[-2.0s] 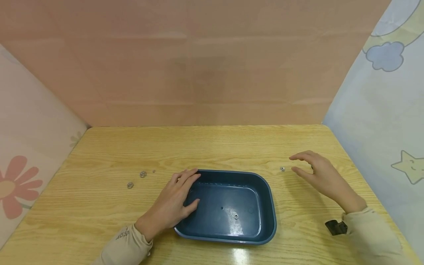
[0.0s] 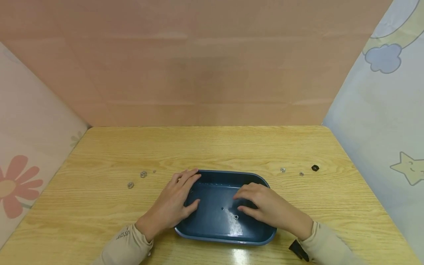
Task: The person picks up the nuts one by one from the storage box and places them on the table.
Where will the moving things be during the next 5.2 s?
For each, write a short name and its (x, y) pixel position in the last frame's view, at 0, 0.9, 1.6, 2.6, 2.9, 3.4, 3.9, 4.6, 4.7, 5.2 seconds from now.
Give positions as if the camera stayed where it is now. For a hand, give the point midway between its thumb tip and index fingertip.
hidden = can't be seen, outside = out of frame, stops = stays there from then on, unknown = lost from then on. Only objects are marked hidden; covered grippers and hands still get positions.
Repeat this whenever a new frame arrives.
small silver hex nut: (237, 217) hidden (236, 216) (236, 208) (237, 204) (256, 178) (270, 166) (288, 156) (290, 156) (294, 161)
right hand: (240, 207) (236, 217) (239, 221) (238, 212) (239, 208) (260, 181) (275, 169) (294, 159) (295, 158) (297, 163)

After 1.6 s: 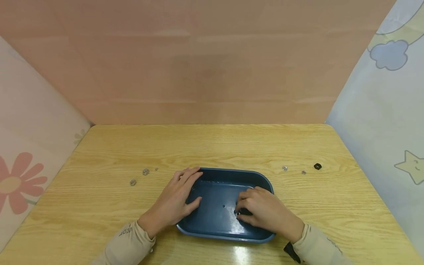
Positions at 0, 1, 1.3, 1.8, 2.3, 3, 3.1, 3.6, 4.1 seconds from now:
small silver hex nut: (238, 214) (237, 206) (239, 202) (258, 176) (272, 165) (290, 155) (293, 155) (296, 159) (295, 163)
right hand: (240, 219) (240, 210) (241, 206) (262, 180) (277, 168) (296, 157) (297, 157) (300, 161) (299, 165)

